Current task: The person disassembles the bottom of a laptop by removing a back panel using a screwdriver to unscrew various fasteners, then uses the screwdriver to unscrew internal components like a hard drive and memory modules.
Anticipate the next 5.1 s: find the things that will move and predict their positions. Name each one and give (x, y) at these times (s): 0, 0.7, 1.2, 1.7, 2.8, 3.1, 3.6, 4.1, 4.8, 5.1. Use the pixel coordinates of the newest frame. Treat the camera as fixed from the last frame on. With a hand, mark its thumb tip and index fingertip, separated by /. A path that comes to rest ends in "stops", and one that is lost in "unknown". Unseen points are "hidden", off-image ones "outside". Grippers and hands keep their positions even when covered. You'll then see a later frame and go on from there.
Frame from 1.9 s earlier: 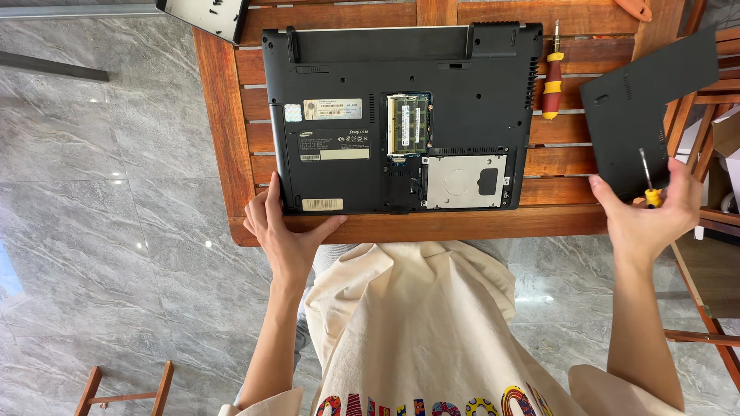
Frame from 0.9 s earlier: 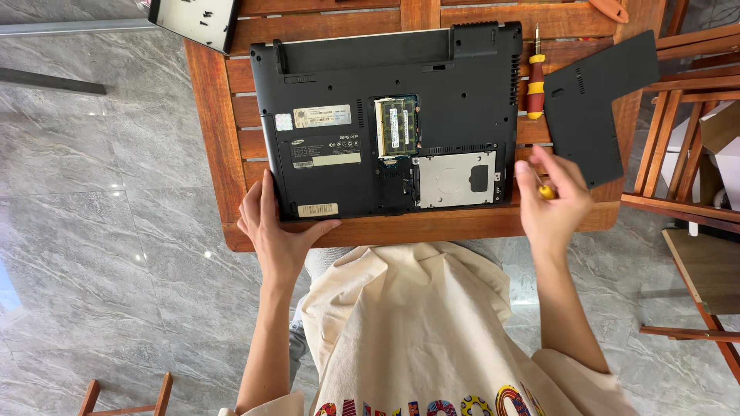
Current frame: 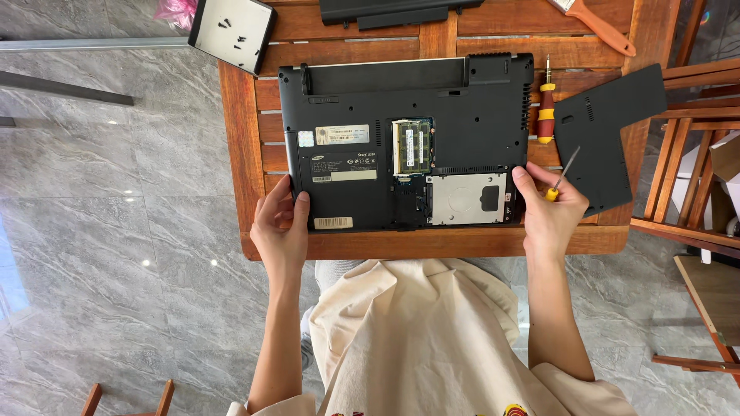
small yellow and blue screwdriver: (556, 187) (558, 189) (561, 190) (558, 189) (560, 161) (554, 152) stops
red and yellow screwdriver: (546, 109) (546, 109) (546, 109) (546, 109) (546, 109) (546, 106) (571, 103) (532, 125) (474, 178) (446, 182)
left hand: (305, 195)/(286, 180) (317, 195)/(287, 177) (322, 194)/(290, 175) (321, 192)/(290, 175) (320, 193)/(290, 177) (320, 192)/(291, 177) (320, 193)/(291, 176) (381, 228)/(306, 165) (420, 236)/(430, 219) (419, 184)/(436, 167)
right hand: (510, 169)/(526, 165) (512, 166)/(528, 161) (514, 166)/(530, 159) (516, 166)/(531, 161) (556, 140)/(570, 135) (540, 124)/(551, 119) (574, 124)/(584, 114) (534, 150)/(543, 128) (481, 188)/(492, 169) (439, 189)/(436, 172)

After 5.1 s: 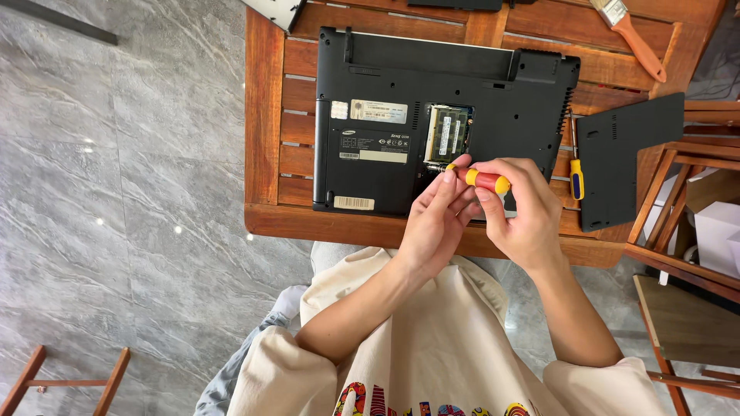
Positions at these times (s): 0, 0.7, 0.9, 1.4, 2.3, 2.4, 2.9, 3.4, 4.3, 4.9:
red and yellow screwdriver: (476, 178) (466, 173) (462, 171) (454, 156) (489, 205) (491, 194) (467, 178) (464, 176) (437, 157) (444, 153)
left hand: (450, 177)/(466, 161) (441, 166)/(456, 151) (439, 166)/(455, 153) (420, 174)/(444, 163) (436, 197)/(451, 175) (447, 196)/(456, 173) (435, 168)/(455, 155) (433, 164)/(454, 152) (438, 180)/(466, 174) (429, 162)/(442, 146)
right hand: (478, 183)/(477, 167) (469, 179)/(468, 161) (464, 178)/(463, 160) (447, 159)/(452, 144) (519, 204)/(493, 203) (518, 202)/(507, 189) (470, 188)/(473, 172) (464, 184)/(467, 170) (430, 171)/(430, 156) (428, 183)/(419, 135)

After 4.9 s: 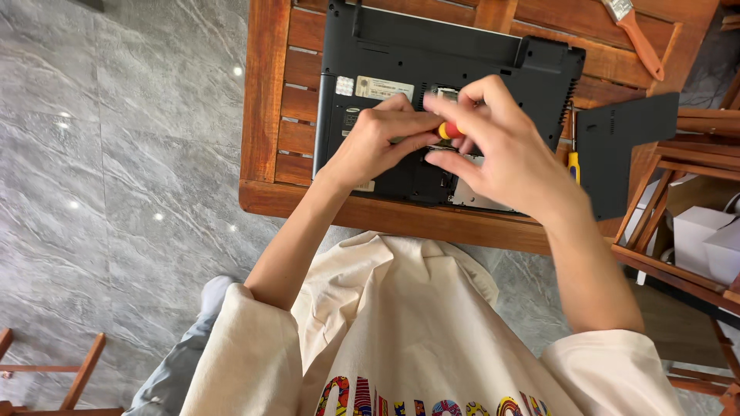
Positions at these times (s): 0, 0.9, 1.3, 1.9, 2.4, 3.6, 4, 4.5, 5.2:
red and yellow screwdriver: (449, 131) (445, 114) (438, 117) (446, 112) (437, 114) (456, 105) (442, 103) (456, 109) (446, 107)
left hand: (434, 139)/(448, 122) (442, 137)/(423, 119) (443, 140)/(423, 127) (442, 137)/(445, 118) (442, 144)/(430, 133) (450, 146)/(428, 116) (446, 134)/(431, 119) (436, 129)/(445, 120) (441, 131)/(435, 118)
right hand: (433, 159)/(427, 107) (428, 117)/(443, 102) (434, 134)/(434, 103) (459, 107)/(443, 86) (425, 122)/(434, 103) (431, 116)/(456, 95) (452, 102)/(441, 85) (464, 114)/(462, 95) (443, 123)/(443, 79)

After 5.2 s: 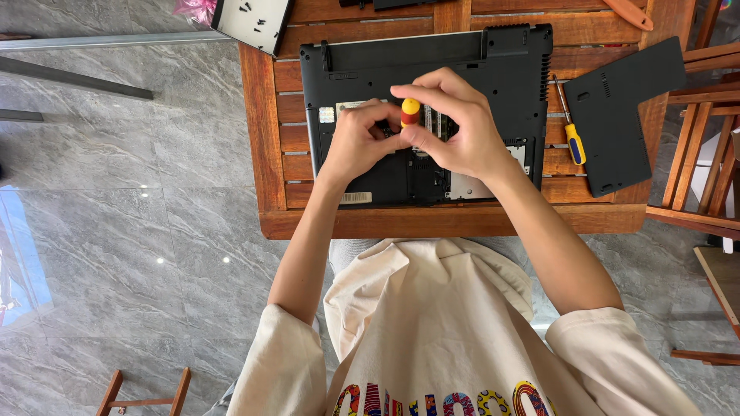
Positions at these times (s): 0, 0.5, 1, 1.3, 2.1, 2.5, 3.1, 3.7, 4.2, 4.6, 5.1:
red and yellow screwdriver: (409, 114) (409, 111) (408, 108) (403, 112) (417, 104) (419, 108) (465, 105) (468, 107) (471, 111) (486, 107) (487, 110)
black-rimmed white screw tray: (252, 16) (252, 16) (252, 16) (252, 16) (252, 16) (252, 16) (252, 16) (252, 16) (260, 12) (269, 14) outside
left hand: (416, 135)/(409, 125) (411, 134)/(415, 125) (416, 139)/(416, 125) (414, 135)/(401, 128) (414, 135)/(414, 123) (419, 140)/(414, 124) (406, 142)/(399, 149) (291, 28)/(291, 38) (230, 4)/outside (234, 26)/(240, 52) (246, 15)/(251, 46)
right hand: (400, 130)/(394, 92) (416, 113)/(400, 94) (393, 117)/(404, 100) (392, 128)/(396, 94) (401, 112)/(404, 94) (409, 109)/(405, 96) (480, 79)/(475, 67) (485, 81)/(479, 69) (489, 85)/(481, 72) (514, 79)/(499, 66) (517, 80)/(501, 68)

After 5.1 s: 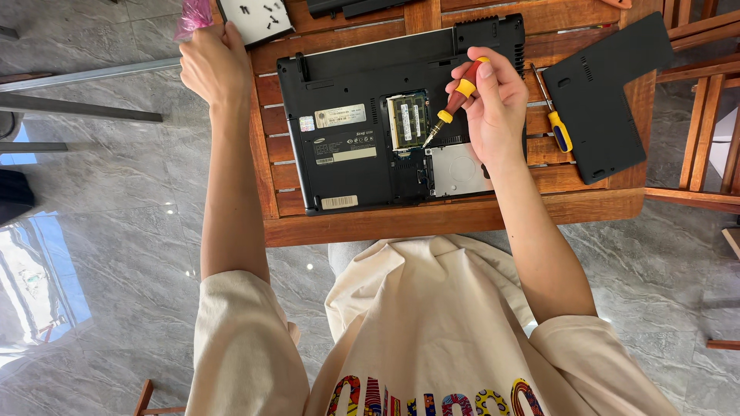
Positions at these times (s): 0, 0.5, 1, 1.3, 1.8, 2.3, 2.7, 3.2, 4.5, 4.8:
red and yellow screwdriver: (457, 101) (456, 96) (452, 98) (443, 105) (407, 136) (401, 135) (548, 123) (543, 122) (549, 167) (547, 182)
left hand: (225, 32)/(232, 61) (386, 234)/(417, 236) (514, 400)/(539, 391) (501, 350)/(505, 352) (361, 149)/(363, 145) (342, 143)/(343, 137) (345, 173)/(281, 145) (341, 173)/(291, 146) (372, 199)/(295, 148) (371, 200)/(295, 148)
right hand: (482, 68)/(467, 58) (482, 64)/(466, 55) (474, 65)/(462, 56) (466, 75)/(458, 63) (412, 139)/(416, 124) (407, 138)/(412, 127) (581, 96)/(575, 87) (579, 111)/(570, 105) (526, 155)/(537, 142) (517, 168)/(530, 157)

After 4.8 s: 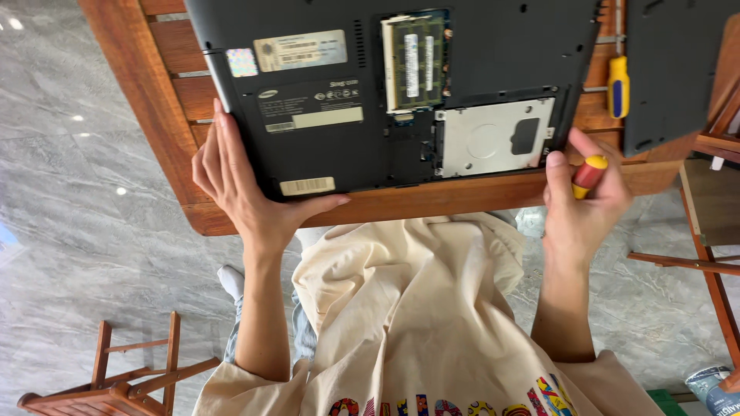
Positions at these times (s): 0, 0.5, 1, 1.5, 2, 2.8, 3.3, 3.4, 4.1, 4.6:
red and yellow screwdriver: (587, 177) (590, 207) (525, 176) (443, 138) (428, 141) (425, 120) (412, 141) (404, 143) (416, 132) (401, 172)
right hand: (551, 151)/(569, 135) (627, 181)/(593, 167) (557, 208)/(540, 156) (437, 154)/(444, 128) (402, 143)/(425, 133) (397, 110)/(421, 115) (387, 166)/(396, 134) (384, 166)/(392, 142) (409, 132)/(421, 131) (407, 148)/(395, 171)

